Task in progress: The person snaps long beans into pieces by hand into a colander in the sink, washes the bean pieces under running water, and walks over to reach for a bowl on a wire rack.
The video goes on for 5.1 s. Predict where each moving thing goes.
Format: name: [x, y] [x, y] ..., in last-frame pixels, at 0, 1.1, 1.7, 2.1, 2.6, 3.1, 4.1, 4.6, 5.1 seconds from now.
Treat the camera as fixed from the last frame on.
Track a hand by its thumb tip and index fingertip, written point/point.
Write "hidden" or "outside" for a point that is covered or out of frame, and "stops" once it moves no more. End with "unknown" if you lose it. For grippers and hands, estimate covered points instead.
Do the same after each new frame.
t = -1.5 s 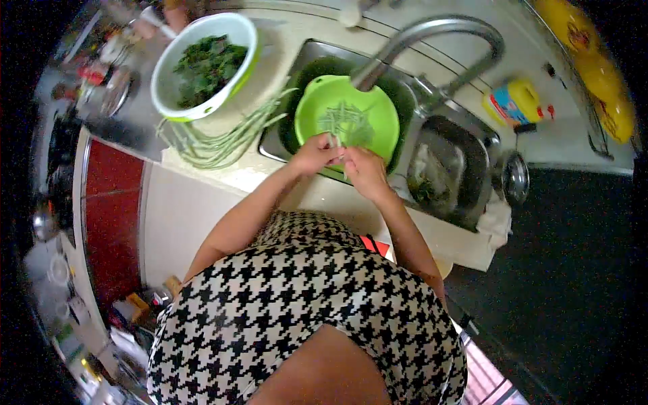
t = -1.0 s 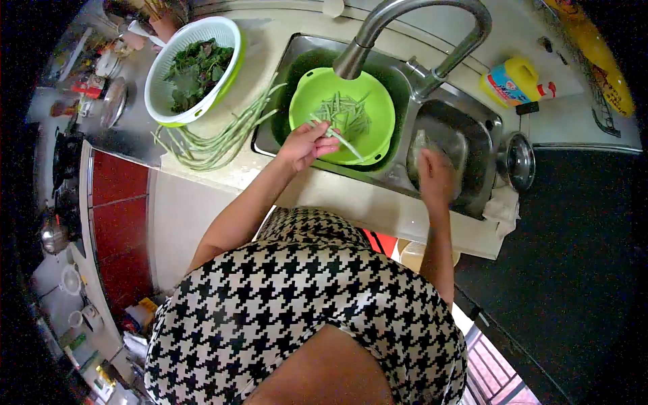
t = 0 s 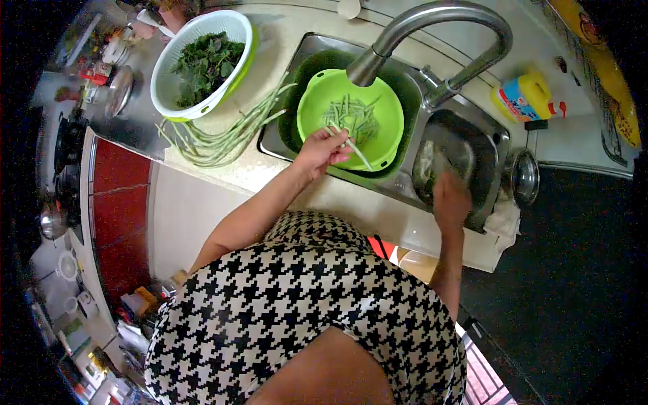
long green bean: hidden hidden [243, 154] [248, 183] [259, 161] [286, 184] [278, 201] [313, 173] [321, 137]
left hand: [345, 132]/[346, 136] [286, 124]/[277, 109] [251, 154]/[250, 143] [251, 186]/[252, 175] [262, 165]/[262, 158] [300, 184]/[301, 175] [300, 187]/[300, 178] [321, 154]/[322, 159] [314, 112]/[319, 114]
right hand: [438, 183]/[443, 176] [371, 133]/[372, 130] [307, 107]/[297, 94] [326, 152]/[322, 146] [487, 174]/[480, 171] [371, 169]/[367, 154] [309, 185]/[300, 167] [326, 156]/[329, 150] [317, 142]/[319, 131]

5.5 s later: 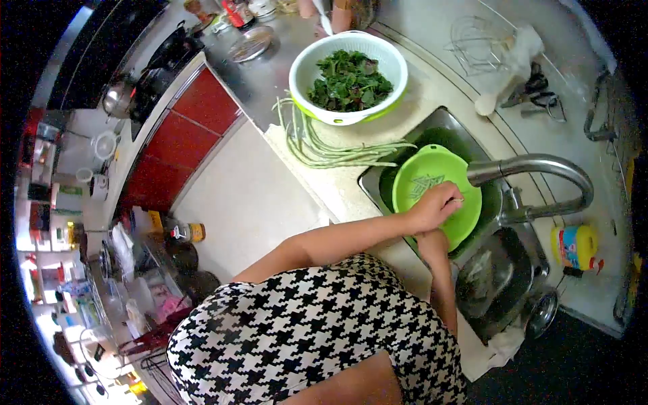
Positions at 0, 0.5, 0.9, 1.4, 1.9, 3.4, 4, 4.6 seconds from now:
long green bean: [446, 211] [448, 225] [425, 218] [417, 209] [419, 210] [419, 215] [439, 230] hidden
left hand: [459, 207]/[459, 198] [446, 230]/[438, 230] [420, 229]/[417, 226] [415, 193]/[412, 195] [419, 200]/[415, 202] [435, 207]/[432, 207] [441, 228]/[438, 228] [397, 194]/[401, 186]
right hand: [417, 227]/[422, 229] [468, 212]/[459, 211] [431, 201]/[435, 207] [424, 206]/[425, 200] [423, 216]/[426, 219] [442, 222]/[445, 205] [445, 240]/[444, 235] [482, 287]/[485, 283]

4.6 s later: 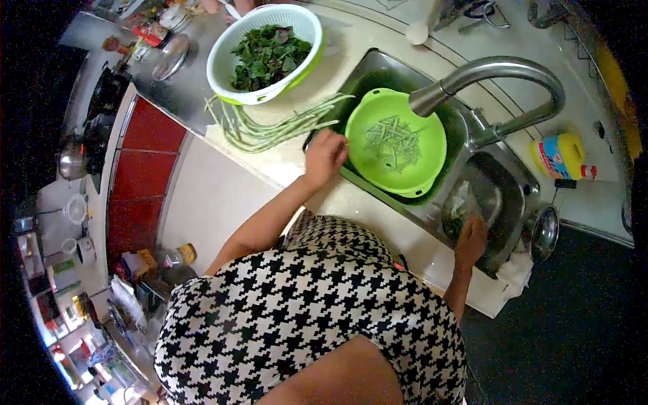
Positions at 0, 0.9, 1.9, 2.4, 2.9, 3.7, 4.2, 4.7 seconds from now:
long green bean: hidden [279, 176] [304, 186] [322, 188] [337, 188] [350, 187] [353, 192] [349, 187]
left hand: [344, 149]/[344, 140] [322, 170]/[321, 164] [371, 177]/[376, 153] [380, 184]/[376, 188] [373, 159]/[384, 149] [382, 154]/[383, 162] [385, 150]/[390, 151] [378, 163]/[374, 172]
right hand: [469, 221]/[472, 216] [354, 167]/[350, 155] [389, 172]/[396, 154] [389, 186]/[385, 176] [399, 155]/[407, 137] [385, 158]/[386, 155] [388, 155]/[388, 147] [382, 172]/[379, 158]

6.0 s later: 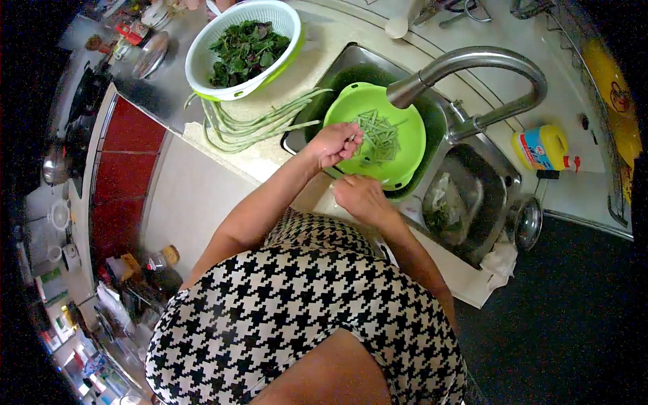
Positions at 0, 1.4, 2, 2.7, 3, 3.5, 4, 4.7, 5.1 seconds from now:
long green bean: hidden hidden hidden [256, 182] [272, 178] [295, 189] [291, 191] [307, 187] [315, 195]
left hand: [357, 126]/[362, 135] [356, 146]/[355, 149] [355, 148]/[351, 131] [321, 169]/[325, 160] [340, 173]/[342, 163] [367, 178]/[371, 171] [361, 179]/[360, 182] [368, 146]/[369, 150] [366, 155]/[368, 147]
right hand: [342, 187]/[348, 186] [358, 165]/[356, 164] [444, 207]/[447, 199] [354, 165]/[350, 151] [373, 174]/[373, 168] [448, 212]/[450, 204] [375, 181]/[376, 171] [373, 148]/[367, 151] [370, 152]/[369, 144]

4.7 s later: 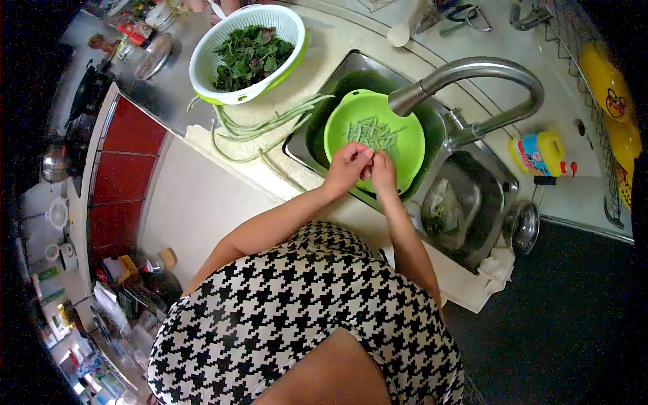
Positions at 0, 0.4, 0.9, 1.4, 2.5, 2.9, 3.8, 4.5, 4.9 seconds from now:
long green bean: [309, 192] [316, 199] [328, 186] [342, 183] [365, 150] [378, 150] [386, 162] [362, 139] [352, 143]
left hand: [369, 152]/[370, 156] [368, 161]/[369, 153] [360, 162]/[357, 169] [360, 151]/[363, 151] [374, 137]/[377, 142] [377, 144]/[381, 139] [387, 161]/[377, 164] [355, 116]/[362, 118] [358, 122]/[363, 129]
right hand: [374, 154]/[368, 157] [371, 158]/[370, 151] [367, 169]/[369, 164] [376, 143]/[380, 135] [380, 141]/[381, 133] [393, 138]/[388, 134] [385, 167]/[388, 170] [358, 155]/[357, 157] [350, 183]/[352, 181]

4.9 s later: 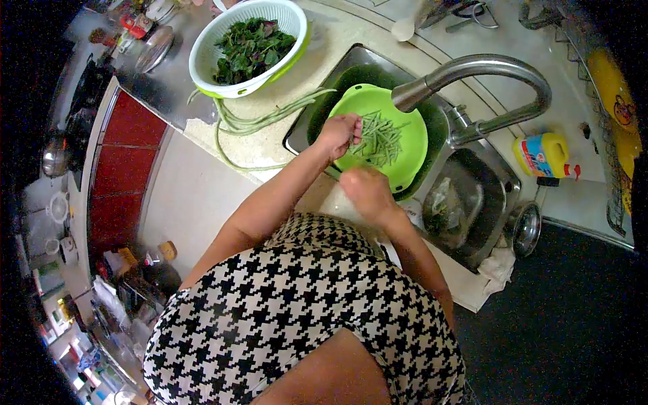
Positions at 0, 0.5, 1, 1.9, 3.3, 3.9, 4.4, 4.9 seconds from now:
long green bean: [353, 138] [383, 164] [358, 145] [375, 158] hidden hidden hidden hidden
long green bean: [233, 165] [233, 165] [233, 165] [233, 165] [306, 194] [325, 191] [333, 199] [348, 172]
left hand: [360, 117]/[364, 124] [382, 170]/[379, 167] [357, 136]/[355, 138] [380, 164]/[375, 155] [365, 177]/[369, 166] [374, 179]/[374, 177] [370, 141]/[375, 145] [366, 158]/[367, 158]
right hand: [350, 179]/[353, 177] [406, 137]/[395, 139] [386, 139]/[389, 135] [424, 219]/[426, 212] [407, 181]/[401, 184] [389, 181]/[386, 165] [376, 141]/[372, 141] [394, 144]/[396, 138]

